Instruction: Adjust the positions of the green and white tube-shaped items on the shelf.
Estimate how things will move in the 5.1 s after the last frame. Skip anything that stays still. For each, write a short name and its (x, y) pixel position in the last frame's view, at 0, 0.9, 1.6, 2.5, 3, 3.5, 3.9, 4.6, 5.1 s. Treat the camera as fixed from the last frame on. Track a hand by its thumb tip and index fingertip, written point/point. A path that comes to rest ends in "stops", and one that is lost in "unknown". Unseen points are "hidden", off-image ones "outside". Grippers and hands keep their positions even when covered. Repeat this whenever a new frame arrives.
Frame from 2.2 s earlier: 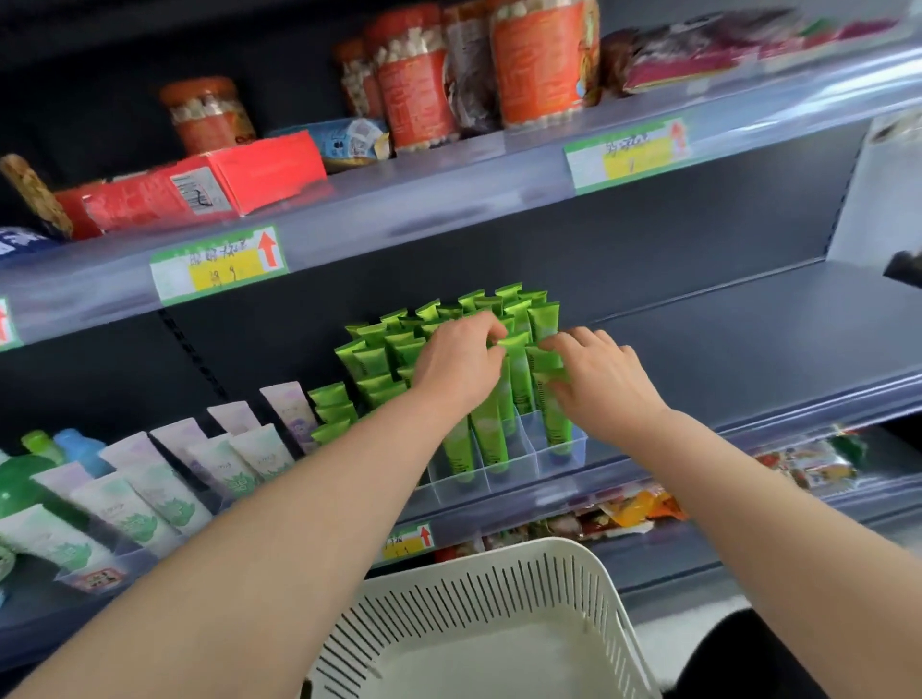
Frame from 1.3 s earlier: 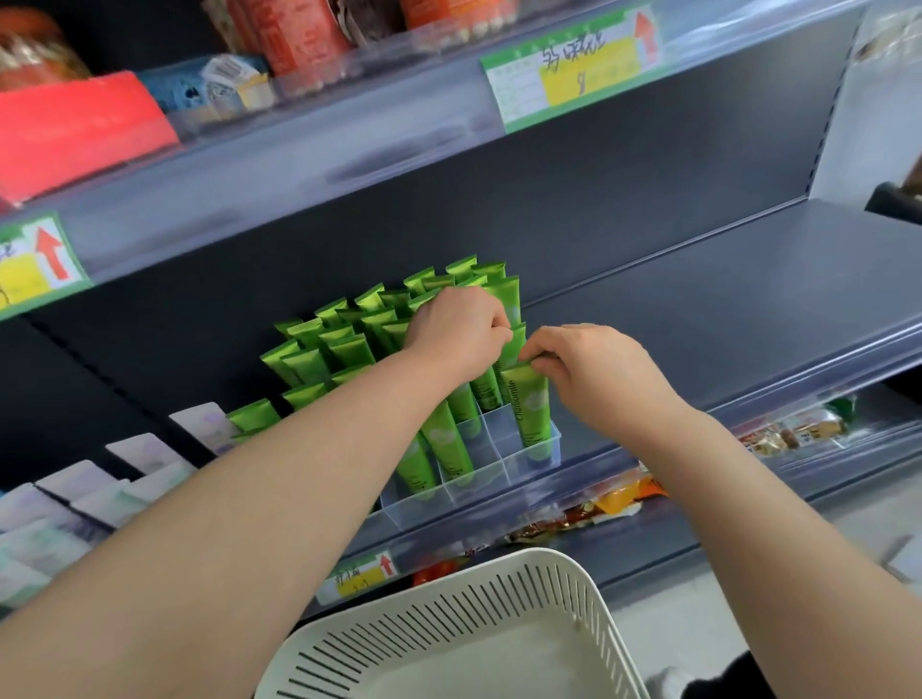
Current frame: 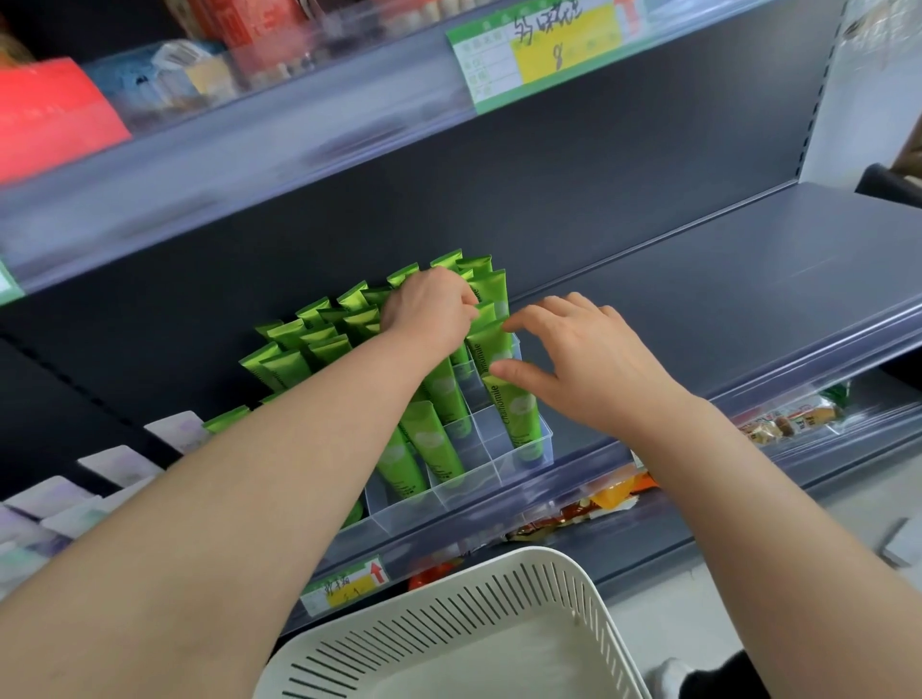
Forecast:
left hand: (468, 301)/(471, 305) (398, 332)/(408, 322) (400, 321)/(410, 314) (389, 331)/(406, 322) (372, 371)/(375, 362) (372, 361)/(370, 367) (335, 366)/(348, 357) (351, 346)/(355, 337) (271, 387)/(280, 371)
right hand: (487, 361)/(502, 323) (449, 377)/(452, 362) (413, 404)/(423, 387) (439, 395)/(446, 376) (379, 435)/(379, 409) (370, 423)/(377, 405) (389, 414)/(393, 402) (388, 419)/(399, 398) (321, 445)/(313, 423)

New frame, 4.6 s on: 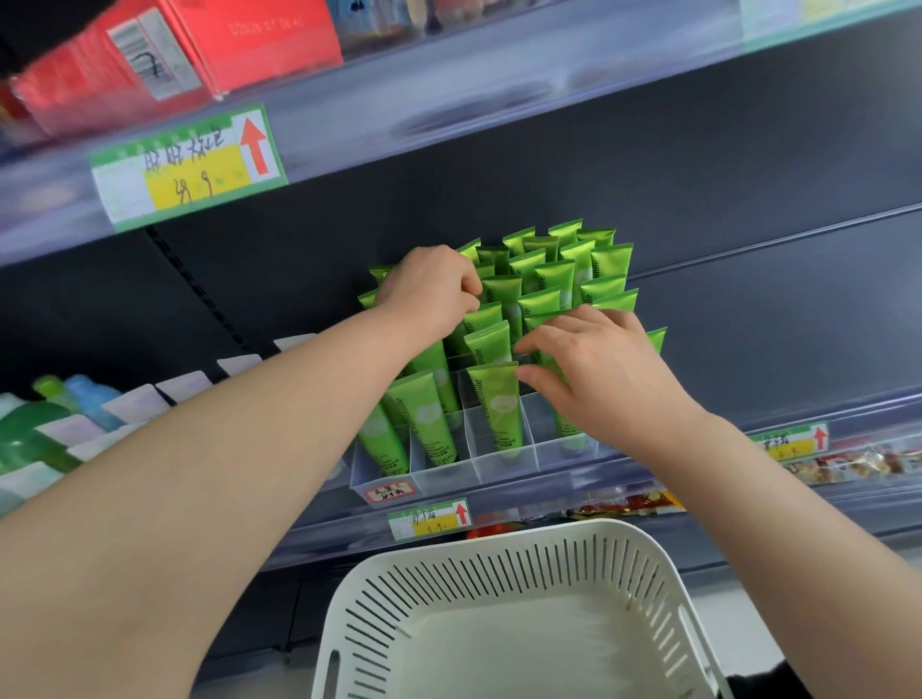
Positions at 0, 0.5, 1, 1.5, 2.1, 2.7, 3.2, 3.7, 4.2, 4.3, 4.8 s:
green cream tube: hidden hidden hidden hidden hidden hidden (350, 352) (370, 347) (369, 350) (370, 347) (382, 347)
left hand: (476, 295)/(480, 287) (394, 323)/(402, 309) (416, 306)/(426, 307) (435, 323)/(420, 336) (433, 353)/(427, 363) (414, 335)/(424, 342) (315, 332)/(343, 337) (342, 321)/(367, 327) (361, 346)/(358, 332) (356, 350)/(351, 338) (365, 342)/(369, 334)
right hand: (515, 367)/(523, 351) (447, 381)/(440, 360) (485, 368)/(484, 354) (467, 374)/(463, 362) (456, 385)/(449, 351) (440, 384)/(440, 350) (386, 391)/(394, 355) (387, 402)/(407, 354) (393, 405)/(411, 352) (392, 406)/(410, 353) (394, 413)/(409, 363)

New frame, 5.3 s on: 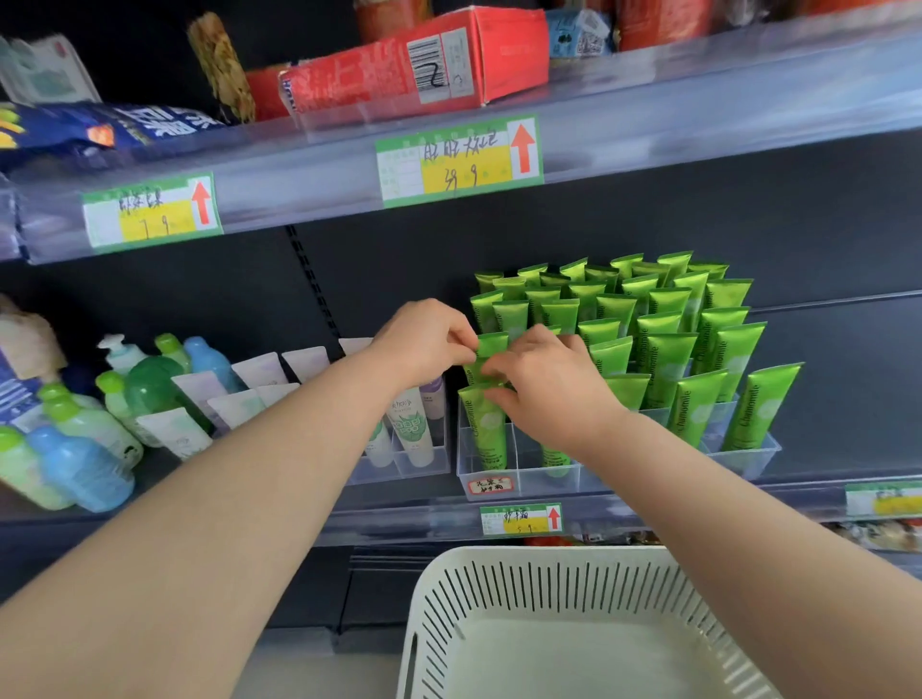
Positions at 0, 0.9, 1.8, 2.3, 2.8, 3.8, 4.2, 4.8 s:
clear plastic divided tray of green tubes: (634, 440) (634, 440) (634, 440) (625, 466) (638, 466) (774, 443) (796, 438) (795, 436)
left hand: (471, 355)/(476, 348) (456, 361)/(472, 348) (440, 456)/(444, 420) (473, 492)/(456, 459) (488, 486)/(483, 456) (625, 473)/(599, 432) (646, 464)/(618, 422) (639, 519)/(642, 426)
right hand: (487, 381)/(482, 367) (508, 383)/(500, 362) (625, 489)/(628, 435) (634, 496)/(633, 440) (645, 495)/(648, 441) (783, 469)/(786, 438) (809, 465)/(810, 429) (802, 480)/(812, 426)

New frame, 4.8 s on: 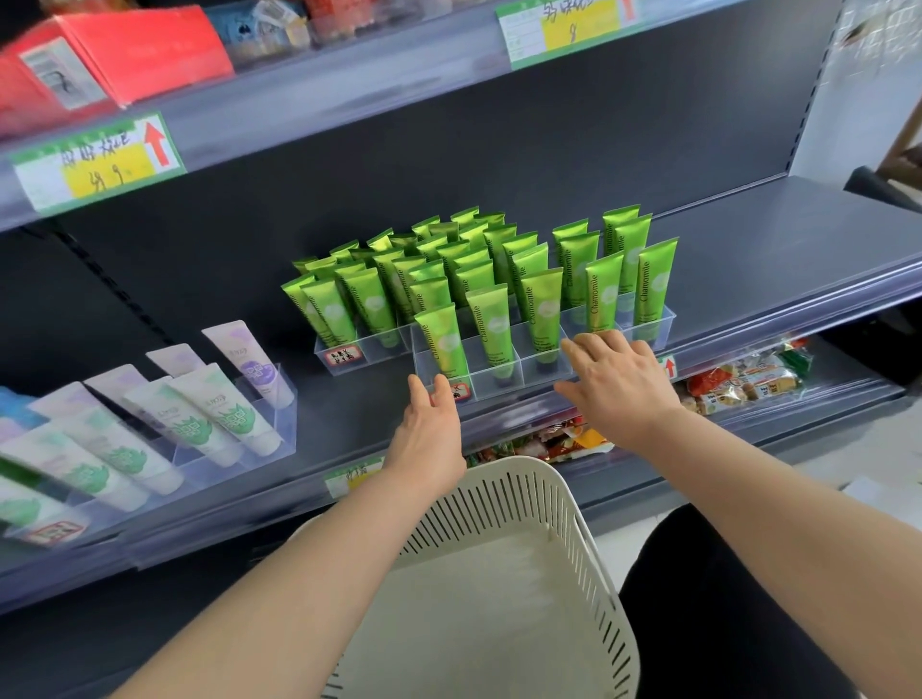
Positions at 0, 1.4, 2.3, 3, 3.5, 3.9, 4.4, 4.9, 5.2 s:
clear plastic divided tray of green tubes: (545, 346) (635, 318) (649, 309) (656, 315) stops
green cream tube: (442, 343) (442, 343) (442, 343) (442, 343) (530, 306) (554, 303) (570, 298) stops
left hand: (447, 445)/(439, 368) (554, 410)/(544, 336) (555, 385)/(547, 327) (442, 373)/(428, 331) (511, 294)/(492, 292) (540, 272)/(539, 268) (549, 263)/(558, 265) (534, 279)/(524, 271) (434, 333)/(439, 310)
right hand: (557, 379)/(566, 335) (636, 342)/(661, 322) (612, 349)/(637, 317) (481, 362)/(505, 337) (567, 353)/(586, 330) (582, 353)/(600, 337) (582, 351)/(600, 338) (563, 354)/(585, 344) (492, 367)/(505, 341)

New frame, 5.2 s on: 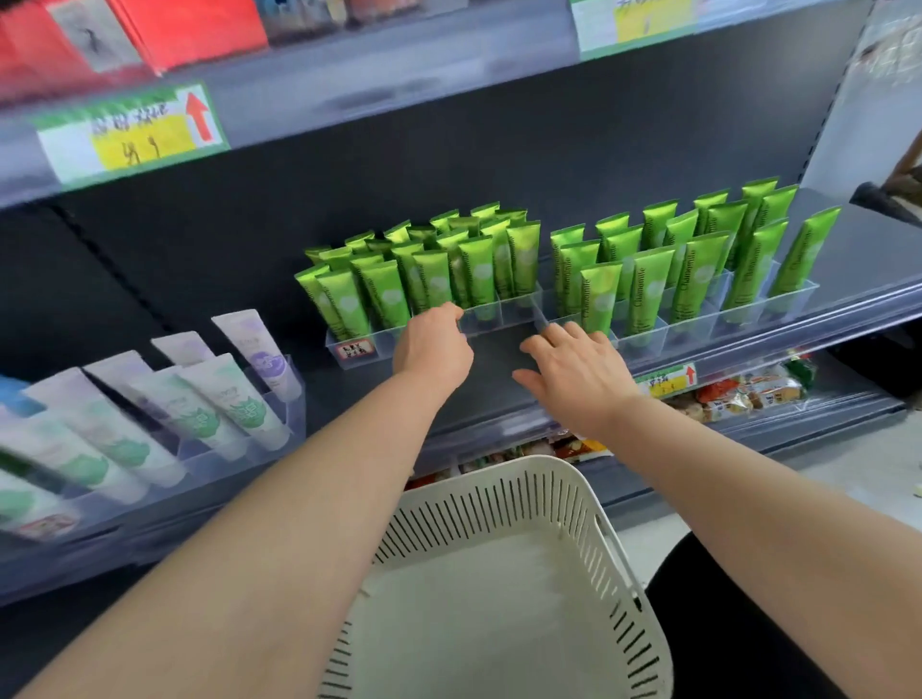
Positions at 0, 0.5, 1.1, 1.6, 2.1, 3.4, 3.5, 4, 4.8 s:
second clear plastic divided tray of green tubes: (429, 311) (429, 311) (429, 320) (430, 322) (427, 323) (420, 350) (422, 355) (426, 381) (427, 392)
left hand: (453, 332)/(457, 307) (409, 364)/(394, 324) (392, 368)/(390, 332) (385, 363)/(384, 333) (364, 371)/(372, 335) (357, 409)/(359, 368) (363, 412)/(359, 375) (398, 443)/(360, 401) (395, 431)/(369, 415)
right hand: (515, 369)/(526, 343) (456, 345)/(468, 299) (455, 343)/(469, 298) (429, 345)/(441, 309) (436, 344)/(438, 316) (447, 378)/(436, 343) (436, 385)/(437, 347) (427, 419)/(439, 376) (452, 423)/(458, 379)

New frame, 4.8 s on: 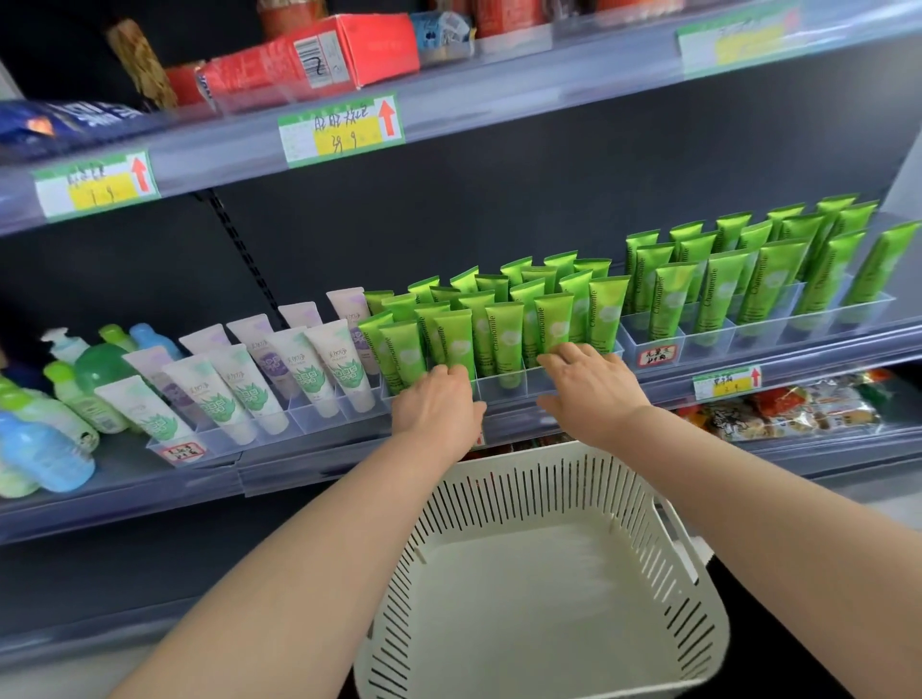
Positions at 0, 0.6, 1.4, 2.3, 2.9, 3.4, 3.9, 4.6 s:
left hand: (484, 394)/(460, 380) (582, 263)/(578, 256) (600, 265)/(594, 269) (577, 244)/(577, 244) (569, 241)/(575, 243) (528, 281)/(527, 281) (549, 273)/(549, 278) (510, 253)/(517, 257)
right hand: (535, 392)/(540, 356) (626, 299)/(624, 275) (631, 287)/(624, 286) (651, 270)/(628, 259) (617, 256)/(604, 250) (564, 301)/(562, 303) (567, 274)/(566, 287) (588, 267)/(580, 267)

